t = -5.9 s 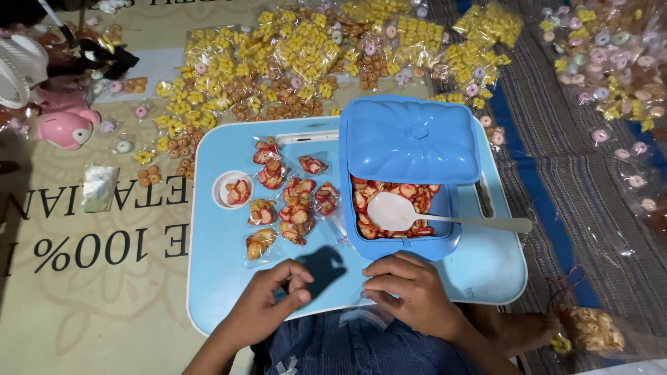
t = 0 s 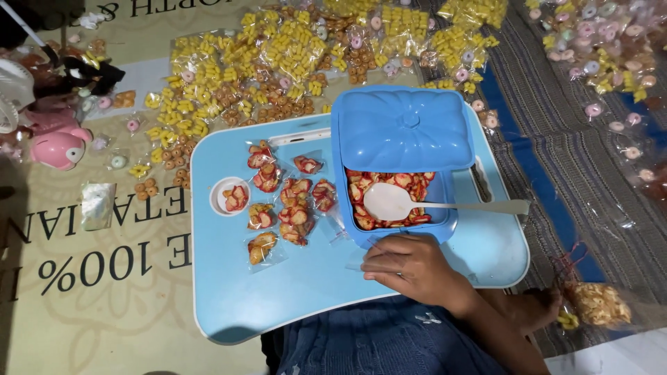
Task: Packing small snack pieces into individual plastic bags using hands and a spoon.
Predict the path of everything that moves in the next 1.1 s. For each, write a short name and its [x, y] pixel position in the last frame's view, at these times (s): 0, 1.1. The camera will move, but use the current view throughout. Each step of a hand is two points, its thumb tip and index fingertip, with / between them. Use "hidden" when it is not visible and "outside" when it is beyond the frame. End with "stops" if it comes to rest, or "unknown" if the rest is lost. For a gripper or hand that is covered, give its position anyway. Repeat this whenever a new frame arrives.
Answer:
right hand: [368, 270]/[358, 267] [370, 269]/[373, 262]

